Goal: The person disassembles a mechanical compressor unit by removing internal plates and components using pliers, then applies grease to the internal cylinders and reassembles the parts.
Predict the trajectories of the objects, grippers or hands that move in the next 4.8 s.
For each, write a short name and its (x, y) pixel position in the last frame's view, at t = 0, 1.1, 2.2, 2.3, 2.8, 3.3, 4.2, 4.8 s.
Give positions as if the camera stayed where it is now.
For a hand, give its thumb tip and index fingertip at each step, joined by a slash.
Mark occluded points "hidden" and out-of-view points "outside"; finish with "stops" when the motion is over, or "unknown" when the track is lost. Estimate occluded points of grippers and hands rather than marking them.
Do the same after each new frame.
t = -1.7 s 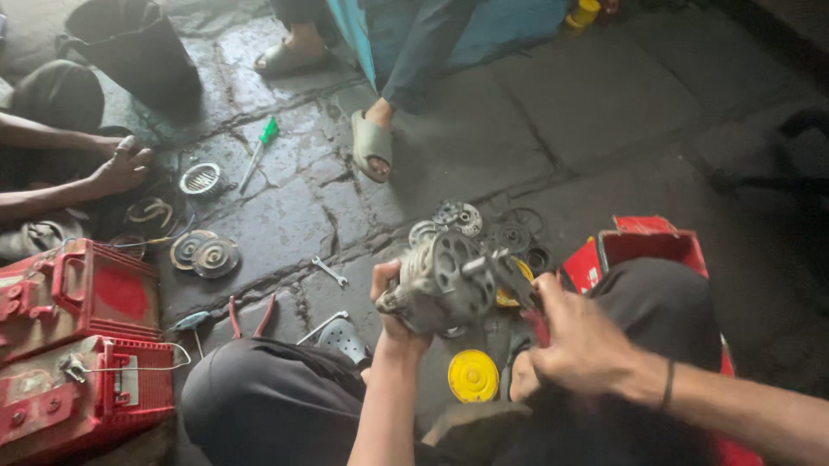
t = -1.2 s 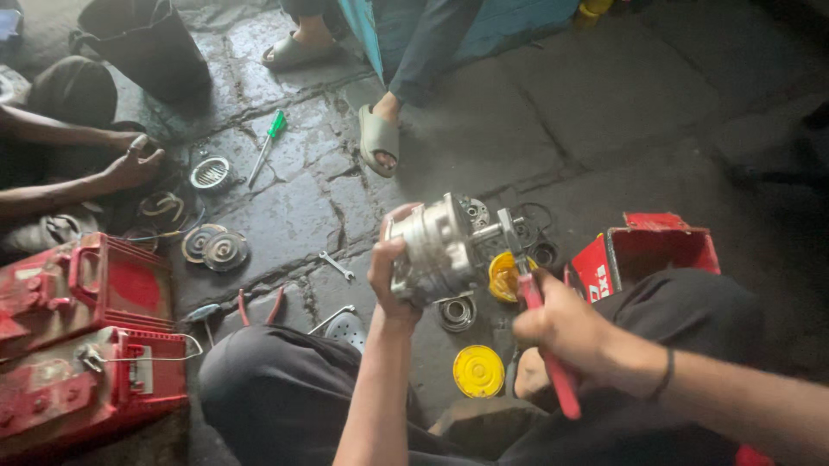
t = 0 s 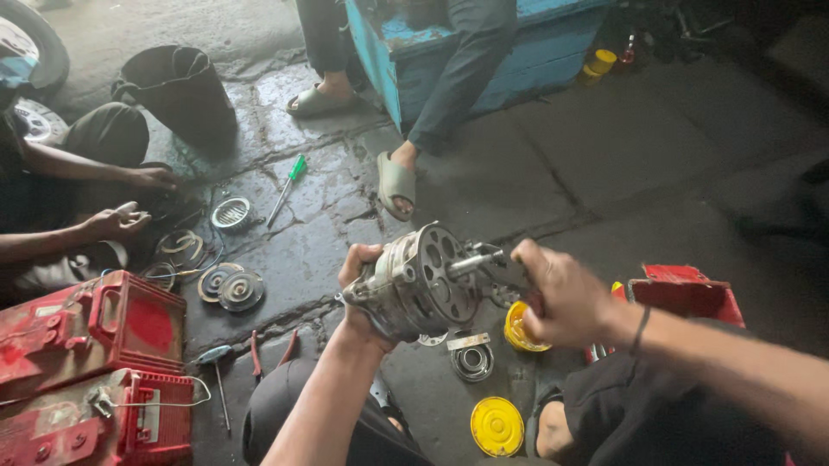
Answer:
metal compressor body with shaft: (417, 282) (432, 294) (397, 268) (401, 266) (423, 276) (430, 294) (439, 305) (425, 265)
red-handled combination pliers: (516, 280) (520, 301) (544, 283) (542, 272) (528, 212) (510, 227) (508, 256) (526, 334)
left hand: (374, 243)/(423, 239) (386, 261)/(437, 257) (340, 243)/(389, 228) (343, 239)/(398, 227) (358, 237)/(437, 239) (374, 251)/(456, 264) (386, 259)/(453, 270) (403, 267)/(398, 227)
right hand: (527, 299)/(512, 258) (533, 339)/(528, 301) (569, 351)/(528, 300) (561, 315)/(531, 250) (537, 224)/(517, 166) (527, 209)/(485, 176) (499, 241)/(505, 216) (503, 315)/(494, 294)

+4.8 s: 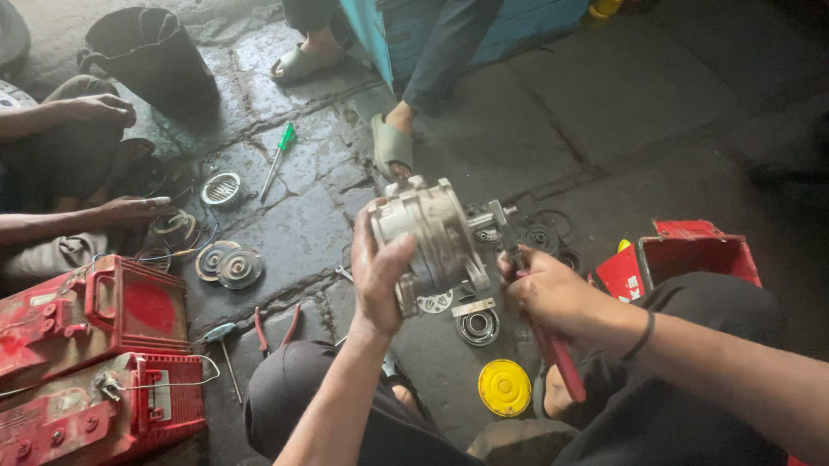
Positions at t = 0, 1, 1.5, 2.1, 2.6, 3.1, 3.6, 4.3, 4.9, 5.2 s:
metal compressor body with shaft: (425, 242) (429, 260) (436, 252) (408, 258) (401, 253) (412, 260) (419, 273) (430, 285) (401, 259) (430, 258)
red-handled combination pliers: (534, 311) (523, 277) (536, 321) (552, 338) (552, 340) (534, 237) (531, 206) (530, 219) (521, 275) (539, 324)
left hand: (401, 245)/(395, 201) (382, 234)/(422, 223) (429, 269)/(391, 189) (368, 250)/(378, 209) (337, 237)/(397, 221) (346, 232)/(422, 224) (361, 232)/(440, 231) (375, 238)/(443, 238) (356, 240)/(407, 214) (431, 295)/(381, 203)
right hand: (509, 291)/(500, 270) (513, 302)/(509, 279) (509, 302)/(501, 289) (531, 325)/(489, 310) (538, 335)/(524, 331) (555, 289)/(517, 222) (553, 221)/(531, 151) (554, 202)/(522, 156) (523, 306)/(515, 269) (534, 348)/(513, 324)

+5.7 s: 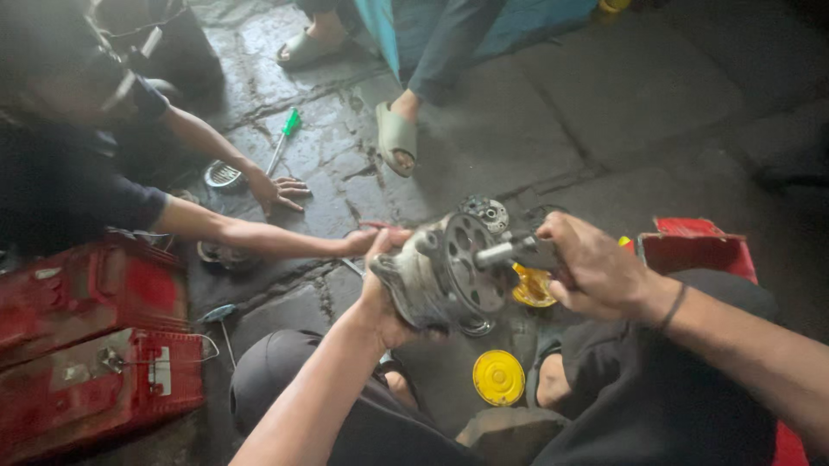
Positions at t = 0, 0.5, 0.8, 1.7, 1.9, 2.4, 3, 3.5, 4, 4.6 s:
metal compressor body with shaft: (443, 274) (442, 237) (425, 249) (426, 229) (435, 241) (420, 242) (379, 213) (407, 212) (492, 272) (478, 267)
red-handled combination pliers: (541, 255) (538, 318) (537, 273) (541, 308) (557, 319) (531, 207) (503, 307) (437, 360) stops
left hand: (398, 229)/(450, 239) (436, 259)/(395, 172) (381, 225)/(421, 211) (403, 230)/(392, 173) (426, 265)/(391, 170) (360, 210)/(425, 199) (307, 208)/(375, 177) (336, 193)/(392, 171) (451, 230)/(495, 231) (432, 240)/(442, 245)
right hand: (551, 279)/(541, 238) (524, 332)/(518, 308) (531, 306)/(527, 274) (519, 314)/(513, 284) (547, 334)/(529, 308) (534, 226)/(521, 181) (480, 301)/(484, 302) (469, 264)/(452, 272) (589, 236)/(532, 243) (459, 257)/(437, 247)

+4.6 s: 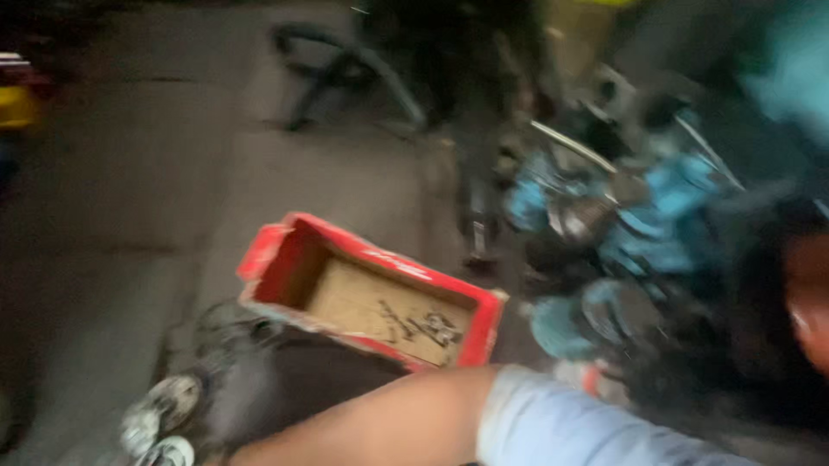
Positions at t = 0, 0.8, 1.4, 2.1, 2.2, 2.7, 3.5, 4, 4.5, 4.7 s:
metal compressor body with shaft: (292, 446) (291, 437) outside outside outside (186, 465) outside outside stops
left hand: (257, 428)/(278, 419) (267, 414)/(277, 390) outside outside outside outside outside outside outside outside
right hand: (258, 457)/(239, 454) (347, 376)/(327, 366) (333, 372)/(337, 347) (414, 404)/(401, 387) (411, 403)/(400, 389) (391, 372)/(380, 360) (269, 429)/(196, 421) (258, 456)/(208, 458) outside outside/(211, 454)

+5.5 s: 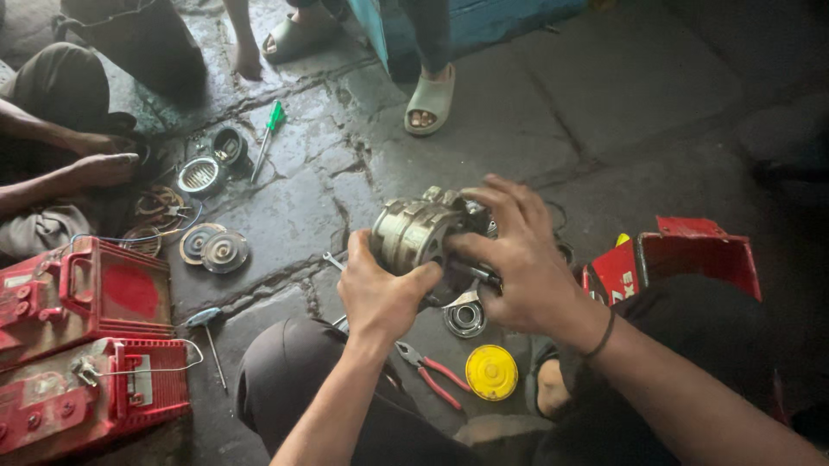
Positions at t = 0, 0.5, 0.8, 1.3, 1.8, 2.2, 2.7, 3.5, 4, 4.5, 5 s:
metal compressor body with shaft: (422, 246) (420, 247) (390, 231) (381, 232) (399, 230) (393, 222) (403, 216) (427, 225) (424, 230) (420, 229) (410, 230)
left hand: (431, 267)/(384, 239) (413, 261)/(391, 238) (373, 236)/(388, 224) (360, 240)/(381, 234) (382, 239)/(398, 236) (378, 231)/(394, 230) (387, 233)/(394, 223) (406, 229)/(395, 218) (406, 231)/(390, 218) (401, 232)/(384, 221) (381, 228)/(380, 223)
right hand: (481, 284)/(450, 244) (572, 198)/(568, 175) (525, 220)/(526, 226) (534, 258)/(513, 275) (531, 256)/(517, 269) (540, 259)/(526, 258) (540, 153)/(506, 183) (444, 313)/(424, 239) (446, 310)/(421, 246) (444, 316)/(414, 244) (479, 298)/(450, 266)

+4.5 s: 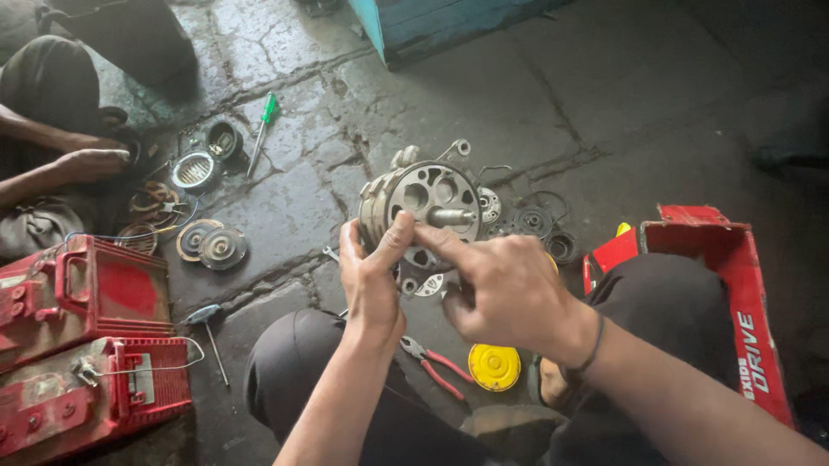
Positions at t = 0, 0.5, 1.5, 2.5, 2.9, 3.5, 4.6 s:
metal compressor body with shaft: (420, 215) (410, 216) (411, 219) (399, 219) (407, 219) (404, 219) (407, 212)
left hand: (401, 218)/(383, 209) (381, 215)/(380, 211) (396, 233)/(380, 221) (391, 234)/(365, 219) (407, 235)/(368, 210) (393, 237)/(368, 216) (391, 225)/(376, 217)
right hand: (446, 299)/(415, 229) (481, 280)/(451, 250) (473, 278)/(430, 239) (482, 277)/(455, 239) (488, 291)/(441, 250) (506, 229)/(490, 201) (524, 248)/(499, 260)

